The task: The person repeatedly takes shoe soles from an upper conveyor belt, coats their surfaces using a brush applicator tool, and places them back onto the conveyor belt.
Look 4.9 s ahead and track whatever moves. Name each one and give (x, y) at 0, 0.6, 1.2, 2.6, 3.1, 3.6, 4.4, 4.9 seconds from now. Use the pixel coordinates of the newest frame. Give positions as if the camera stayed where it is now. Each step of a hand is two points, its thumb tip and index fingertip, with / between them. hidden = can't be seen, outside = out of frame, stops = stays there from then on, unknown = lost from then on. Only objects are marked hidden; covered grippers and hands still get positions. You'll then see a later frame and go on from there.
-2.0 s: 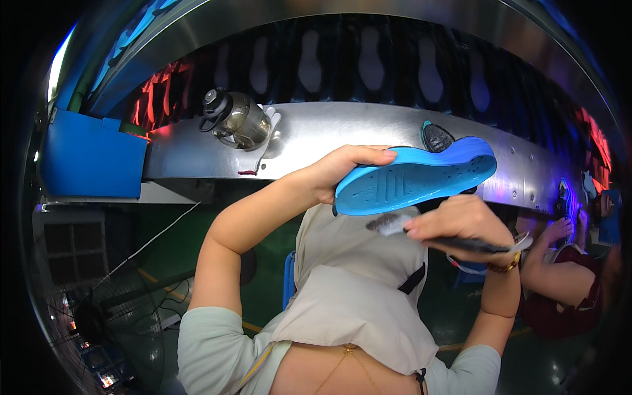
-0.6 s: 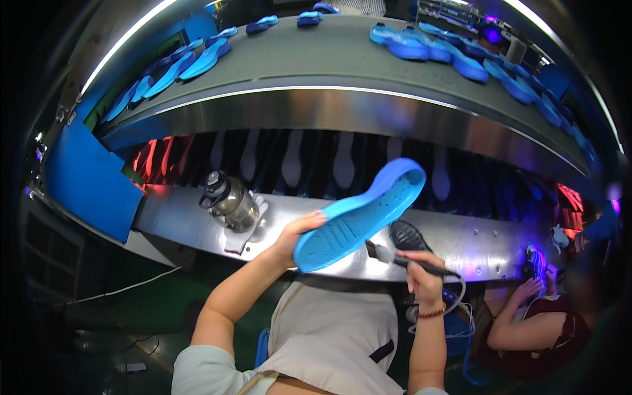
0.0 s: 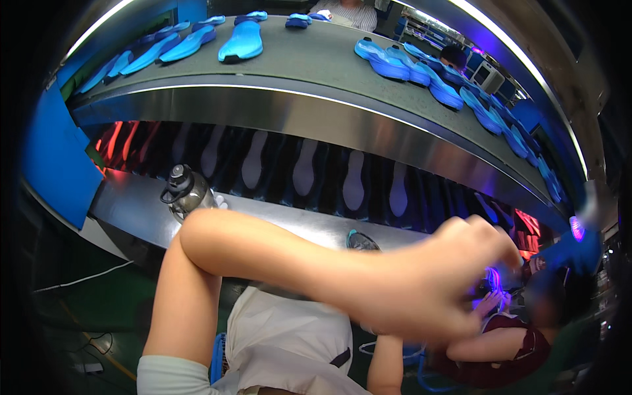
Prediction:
black-handled brush applicator: (381, 276) (392, 277) (395, 273) (360, 280) (365, 252) (338, 302) (350, 284) (364, 266)
blue shoe sole: (387, 63) (387, 63) (387, 63) (321, 271) (329, 273) (302, 255) (324, 264) (331, 256)
left hand: (477, 309)/(505, 255) (522, 325)/(529, 299) (421, 110)/(426, 102) (287, 244)/(326, 257) (297, 243)/(343, 253) (275, 233)/(313, 237) (283, 239)/(328, 244) (291, 229)/(335, 232)
right hand: (399, 276)/(394, 268) (402, 277)/(398, 270) (400, 271)/(395, 264) (357, 280)/(353, 269) (364, 251)/(360, 244) (324, 295)/(323, 287) (341, 285)/(336, 273) (358, 269)/(354, 261)

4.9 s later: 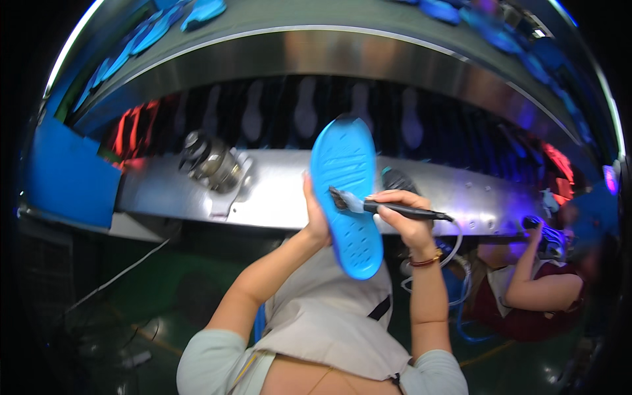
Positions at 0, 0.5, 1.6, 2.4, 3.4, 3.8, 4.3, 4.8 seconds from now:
black-handled brush applicator: (387, 207) (390, 217) (357, 239) (352, 245) (353, 245) (353, 246) (345, 244) (350, 240)
blue shoe sole: (348, 197) (324, 171) (303, 204) (300, 217) (300, 217) (299, 217) (296, 221) (305, 215)
left hand: (301, 173)/(354, 170) (269, 161)/(344, 150) (260, 193)/(293, 177) (260, 209)/(295, 194) (260, 213)/(297, 198) (258, 214)/(294, 199) (261, 211)/(293, 198) (268, 202)/(295, 193)
right hand: (381, 211)/(375, 202) (384, 234)/(379, 219) (347, 241)/(343, 234) (340, 246)/(336, 240) (347, 247)/(343, 242) (346, 246)/(342, 242) (335, 245)/(332, 241) (339, 240)/(336, 235)

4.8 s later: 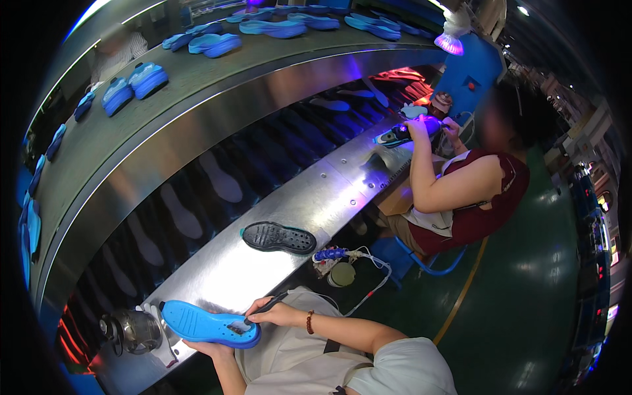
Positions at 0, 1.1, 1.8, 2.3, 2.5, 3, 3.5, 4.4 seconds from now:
black-handled brush applicator: (259, 311) (260, 313) (258, 296) (252, 300) (260, 303) (266, 302) (279, 302) (282, 303)
blue shoe sole: (209, 325) (209, 329) (200, 311) (177, 279) (171, 248) (219, 256) (230, 297) (183, 287)
left hand: (183, 333)/(193, 311) (183, 338)/(194, 312) (170, 328)/(184, 299) (187, 315)/(196, 284) (178, 297)/(191, 268) (193, 286)/(215, 266) (201, 296)/(223, 289) (141, 288)/(176, 269)
right hand: (251, 319)/(247, 316) (252, 320)/(248, 318) (250, 299)/(247, 299) (251, 305)/(244, 299) (257, 311)/(245, 305) (269, 319)/(252, 314) (277, 315)/(262, 316) (276, 313)/(260, 304)

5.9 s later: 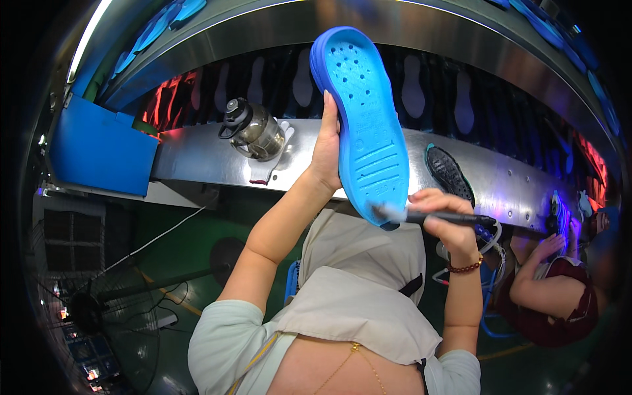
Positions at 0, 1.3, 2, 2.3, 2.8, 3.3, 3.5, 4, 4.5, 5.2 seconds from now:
black-handled brush applicator: (433, 216) (428, 237) (434, 219) (415, 199) (422, 195) (444, 193) (452, 204) (456, 220) (468, 219) (439, 186)
blue shoe sole: (363, 126) (403, 193) (382, 192) (398, 175) (376, 169) outside stops
blue shoe sole: outside outside outside outside outside outside outside outside outside (394, 187)
left hand: (325, 93)/(385, 99) (383, 165)/(396, 178) (367, 168)/(379, 177) (363, 156)/(386, 165) (349, 159)/(371, 161) (229, 3)/outside outside outside outside (360, 156)/(408, 169)
right hand: (418, 225)/(413, 213) (411, 243)/(400, 234) (426, 224)/(421, 213) (413, 200)/(404, 192) (415, 189)/(412, 184) (458, 194)/(447, 187) (462, 202)/(453, 197) (460, 218)/(454, 212) (466, 215)/(467, 205) (446, 193)/(443, 179)

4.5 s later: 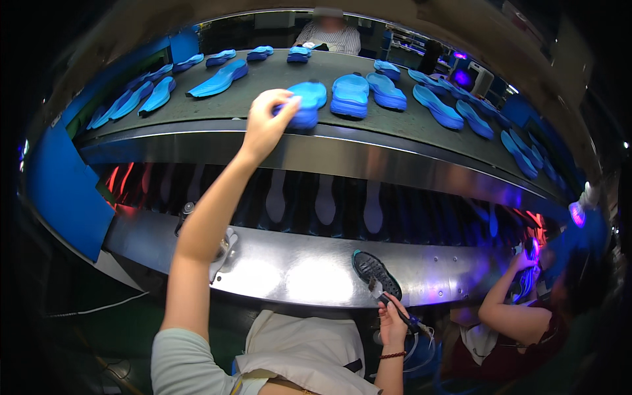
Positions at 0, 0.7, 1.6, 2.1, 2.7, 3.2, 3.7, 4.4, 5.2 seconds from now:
black-handled brush applicator: (392, 306) (356, 284) (358, 272) (348, 298) (353, 311) (357, 306) (357, 302) (360, 329) (372, 319)
blue shoe sole: (304, 104) (319, 288) (317, 289) (325, 285) (309, 264) (296, 245) (294, 240) (347, 285) (314, 289)
left hand: (291, 105)/(286, 103) (287, 264)/(330, 272) (285, 263)/(332, 273) (290, 258)/(337, 265) (268, 250)/(326, 252) (249, 235)/(309, 229) (250, 227)/(311, 224) (316, 274)/(333, 284) (276, 255)/(296, 270)
right hand: (389, 303)/(389, 295) (363, 288)/(360, 277) (347, 277)/(344, 270) (339, 300)/(334, 289) (347, 316)/(339, 307) (348, 319)/(344, 308) (355, 310)/(350, 301) (354, 333)/(344, 323) (367, 326)/(361, 316)

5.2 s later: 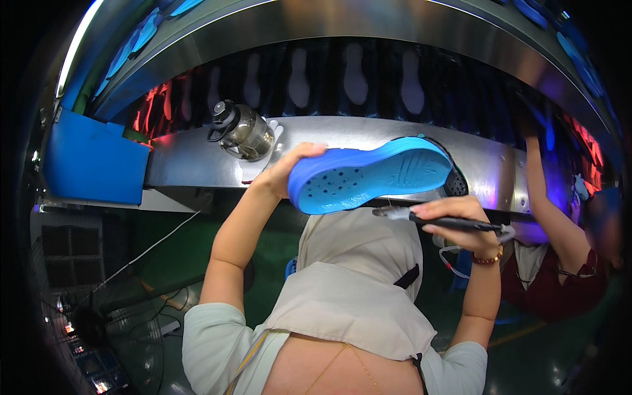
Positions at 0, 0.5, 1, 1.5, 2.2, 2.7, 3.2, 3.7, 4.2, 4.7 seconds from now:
black-handled brush applicator: (436, 219) (399, 213) (428, 219) (422, 196) (410, 215) (405, 232) (427, 220) (432, 201) (406, 210) (444, 201)
blue shoe sole: (369, 177) (366, 166) (350, 147) (375, 111) (377, 99) (402, 168) (386, 190) (368, 172) (361, 147) outside
left hand: (320, 138)/(347, 154) (331, 132)/(382, 137) (298, 119)/(368, 112) (328, 130)/(377, 121) (327, 116)/(366, 107) (370, 142)/(391, 153) (366, 166)/(375, 181) (345, 155)/(365, 162) (320, 143)/(346, 137) outside
right hand: (429, 228)/(424, 215) (390, 213)/(389, 204) (409, 220)/(406, 204) (418, 207)/(415, 191) (407, 214)/(403, 198) (404, 233)/(394, 225) (423, 226)/(412, 218) (422, 211)/(411, 196) (411, 203)/(406, 191) (445, 198)/(440, 189)

